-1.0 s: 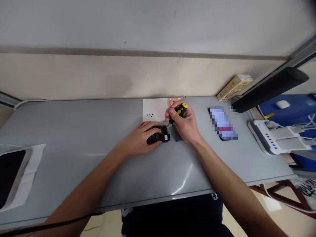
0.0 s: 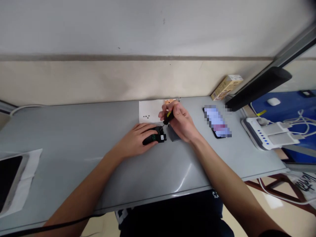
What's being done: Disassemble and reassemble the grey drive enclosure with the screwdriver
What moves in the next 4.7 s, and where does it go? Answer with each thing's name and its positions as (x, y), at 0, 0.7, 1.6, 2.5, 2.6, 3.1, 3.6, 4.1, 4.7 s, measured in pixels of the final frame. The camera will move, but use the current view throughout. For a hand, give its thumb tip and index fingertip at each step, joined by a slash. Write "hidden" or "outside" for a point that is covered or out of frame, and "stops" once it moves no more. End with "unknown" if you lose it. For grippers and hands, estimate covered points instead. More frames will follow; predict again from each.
black and yellow screwdriver: (169, 117) (178, 114) (169, 117) (175, 114) (171, 114) (173, 113) (174, 112) (172, 113) (171, 113)
right hand: (177, 104)/(170, 112) (174, 105)/(174, 112) (173, 106)/(172, 111) (183, 100)/(171, 109) (179, 101)/(171, 108) (182, 97)/(171, 106) stops

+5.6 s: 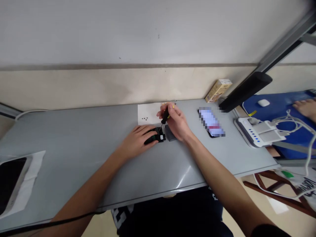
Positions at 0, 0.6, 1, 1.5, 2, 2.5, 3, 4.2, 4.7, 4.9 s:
black and yellow screwdriver: (166, 115) (182, 109) (179, 110) (170, 116) (171, 115) (171, 116) (167, 118) (149, 113) (153, 111) (150, 114)
left hand: (157, 141)/(159, 135) (155, 141)/(158, 136) (144, 128)/(147, 128) (147, 129)/(148, 126) (145, 128)/(147, 127) (145, 128)/(147, 128) (144, 131)/(147, 129) (139, 132)/(147, 131) stops
right hand: (172, 104)/(166, 110) (186, 97)/(180, 108) (184, 98)/(179, 109) (174, 102)/(170, 114) (176, 102)/(171, 114) (176, 102)/(171, 114) (169, 105)/(167, 116) (141, 107)/(149, 116) (160, 100)/(148, 100) (149, 105)/(152, 106)

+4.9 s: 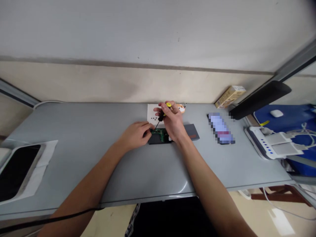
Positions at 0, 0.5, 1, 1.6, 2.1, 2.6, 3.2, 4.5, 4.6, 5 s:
black and yellow screwdriver: (163, 113) (166, 115) (169, 115) (173, 116) (166, 116) (191, 135) (190, 131) (178, 116) (177, 116) (183, 113)
grey vented enclosure cover: (189, 133) (189, 133) (189, 133) (189, 133) (189, 133) (184, 134) (181, 133) (167, 136) (167, 135) (165, 131)
left hand: (148, 131)/(155, 130) (148, 131)/(154, 130) (148, 131)/(155, 130) (148, 131)/(155, 130) (148, 131)/(155, 130) (150, 146)/(155, 125) (152, 144)/(156, 130) (159, 143)/(161, 129) (158, 140)/(160, 130) (156, 132)/(160, 131)
right hand: (164, 103)/(166, 105) (167, 103)/(167, 109) (172, 104)/(171, 110) (166, 106)/(171, 111) (175, 104)/(168, 106) (188, 145)/(180, 128) (183, 142)/(178, 129) (186, 108)/(177, 114) (184, 109)/(176, 115) (193, 105)/(182, 112)

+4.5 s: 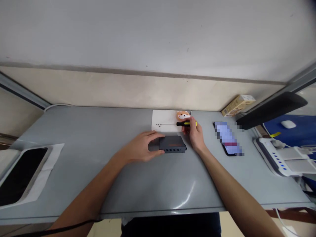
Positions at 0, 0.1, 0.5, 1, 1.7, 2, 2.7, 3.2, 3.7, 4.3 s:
black and yellow screwdriver: (184, 124) (183, 124) (189, 121) (187, 127) (188, 125) (182, 125) (197, 125) (199, 128) (200, 127) (197, 126)
grey vented enclosure cover: (172, 144) (172, 143) (171, 140) stops
left hand: (163, 152)/(166, 137) (162, 148)/(165, 137) (161, 140)/(165, 138) (161, 146)/(163, 131) (157, 142)/(161, 141) (156, 143)/(162, 141) (158, 141)/(162, 138) (167, 139)/(169, 138) (169, 140)/(171, 138) (170, 140)/(172, 137)
right hand: (192, 117)/(182, 122) (191, 117)/(182, 122) (200, 114)/(188, 120) (194, 115)/(187, 125) (196, 115)/(187, 123) (189, 118)/(181, 123) (204, 117)/(199, 123) (204, 120)/(200, 125) (205, 118)/(201, 124) (201, 118)/(197, 125)

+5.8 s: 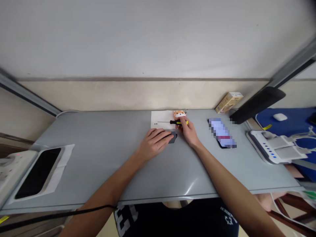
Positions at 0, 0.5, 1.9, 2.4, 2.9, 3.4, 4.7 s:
black and yellow screwdriver: (177, 122) (182, 118) (191, 117) (183, 123) (182, 123) (178, 123) (195, 122)
left hand: (166, 140)/(174, 138) (160, 135)/(159, 132) (156, 129)/(158, 136) (150, 129)/(155, 127) (150, 133)/(157, 131) (150, 133)/(156, 134) (163, 137)/(170, 133)
right hand: (181, 117)/(175, 121) (190, 112)/(183, 117) (198, 112)/(192, 115) (187, 117)/(182, 120) (186, 117)/(181, 121) (184, 117)/(178, 121) (200, 116)/(196, 120)

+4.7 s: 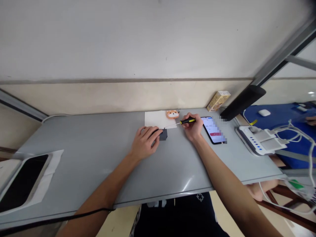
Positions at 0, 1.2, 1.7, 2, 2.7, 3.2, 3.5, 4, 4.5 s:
black and yellow screwdriver: (188, 121) (195, 119) (191, 133) (184, 140) (180, 142) (176, 141) (175, 142) (174, 145) (172, 147)
left hand: (157, 138)/(164, 132) (152, 139)/(160, 130) (153, 136)/(154, 128) (152, 134)/(154, 129) (153, 136)/(158, 132) (151, 137)/(156, 136) (150, 138)/(155, 138) stops
right hand: (191, 114)/(189, 119) (201, 111)/(197, 117) (191, 125)/(188, 136) (184, 132)/(183, 144) (180, 133)/(177, 145) (175, 133)/(171, 145) (173, 134)/(169, 145) (173, 137)/(169, 148) (172, 138)/(169, 150)

